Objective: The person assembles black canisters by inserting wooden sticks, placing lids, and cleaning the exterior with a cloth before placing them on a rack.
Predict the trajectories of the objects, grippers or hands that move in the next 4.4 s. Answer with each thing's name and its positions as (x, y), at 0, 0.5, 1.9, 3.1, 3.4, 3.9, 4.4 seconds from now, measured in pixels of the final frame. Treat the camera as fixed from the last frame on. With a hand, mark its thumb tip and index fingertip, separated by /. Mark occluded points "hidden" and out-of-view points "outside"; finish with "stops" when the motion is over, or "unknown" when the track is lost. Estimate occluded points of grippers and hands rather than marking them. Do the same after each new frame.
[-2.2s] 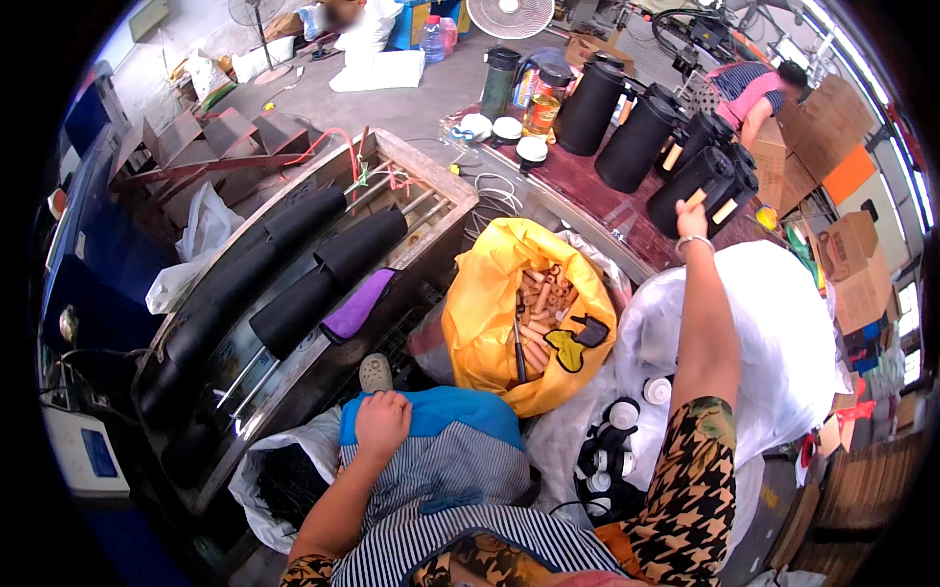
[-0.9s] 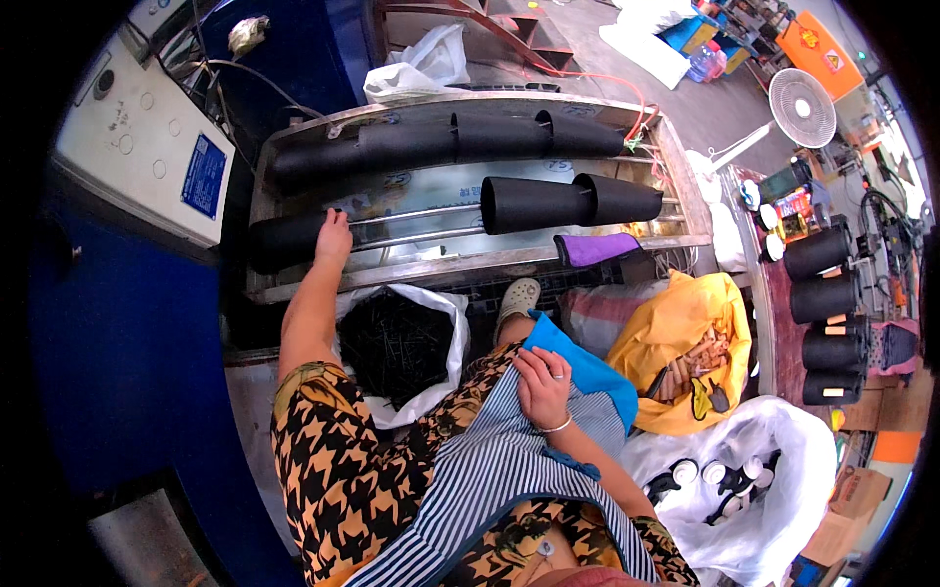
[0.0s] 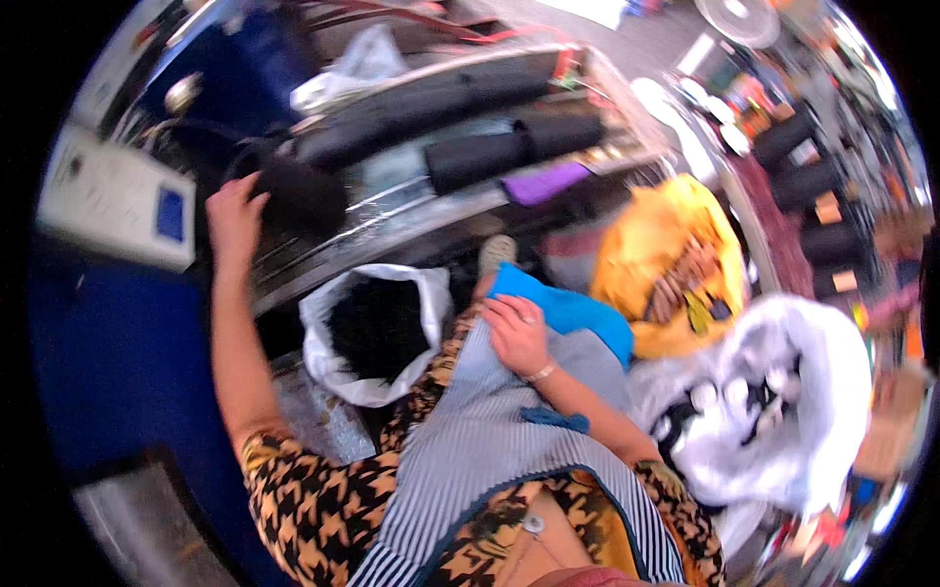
black canister body: (294, 194) (327, 237) (341, 227) (632, 302) (608, 288) (375, 166) (609, 299)
yellow and grey cloth: (705, 310) (705, 310) (448, 217) (678, 286) (703, 296) (684, 281) (684, 281)
left hand: (265, 199)/(261, 176) (285, 217)/(273, 209) (406, 317)/(382, 290) (443, 263)/(474, 268) (474, 261)/(480, 239) (278, 176)/(273, 172) (486, 269)/(483, 250)
right hand: (495, 329)/(487, 311) (643, 286)/(648, 279) (418, 247)/(398, 198) (652, 266)/(619, 232) (702, 299)/(704, 280) (650, 299)/(649, 300) (677, 323)/(688, 310)

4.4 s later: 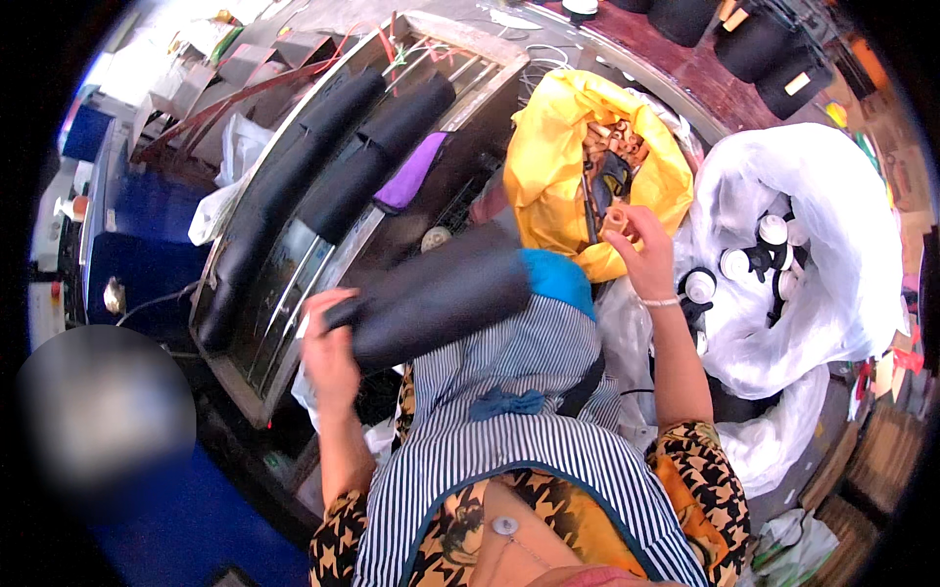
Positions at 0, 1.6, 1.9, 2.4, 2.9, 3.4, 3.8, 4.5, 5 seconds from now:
black canister body: (438, 298) (563, 371) (517, 324) (516, 251) (478, 243) (467, 256) (471, 244) (442, 235) (466, 217)
wooden handle stick: (615, 222) hidden (455, 279) (441, 264) (447, 316) (437, 324) (441, 313) (418, 315) (438, 309)
black and white stopper lid: hidden hidden (689, 281) (692, 275) (583, 278) (565, 292) (570, 288) (561, 251) (566, 275)
left hand: (342, 322)/(341, 301) (496, 376)/(495, 350) (437, 307)/(441, 296) (446, 295)/(458, 284) (488, 313)/(518, 300) (471, 319)/(494, 312) (477, 313)/(502, 306) (454, 306)/(470, 293) (479, 313)/(479, 300)
right hand: (607, 238)/(613, 216) (510, 390)/(526, 376) (680, 280)/(697, 272) (680, 284)/(705, 275) (557, 335)/(594, 269) (606, 310)/(558, 291) (613, 302)/(564, 279) (532, 299)/(583, 225) (549, 309)/(581, 284)

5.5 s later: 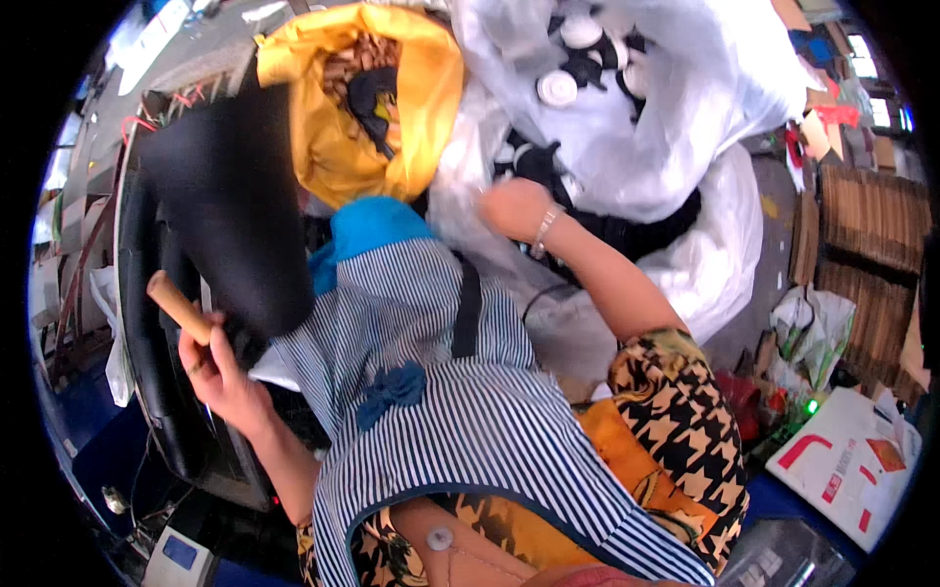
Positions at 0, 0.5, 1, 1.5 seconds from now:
black canister body: (235, 213) (293, 290) (266, 308) (242, 372)
wooden handle stick: (179, 307) (258, 327) (215, 337) (196, 393)
round black base cap: hidden hidden (411, 162) (252, 271)
left hand: (219, 331)/(199, 312) (268, 365)/(244, 343) (232, 385)/(211, 368) (209, 442)/(192, 410)
right hand: (487, 215)/(494, 213) (605, 243)/(600, 231) (429, 105)/(404, 125) (290, 290)/(249, 247)

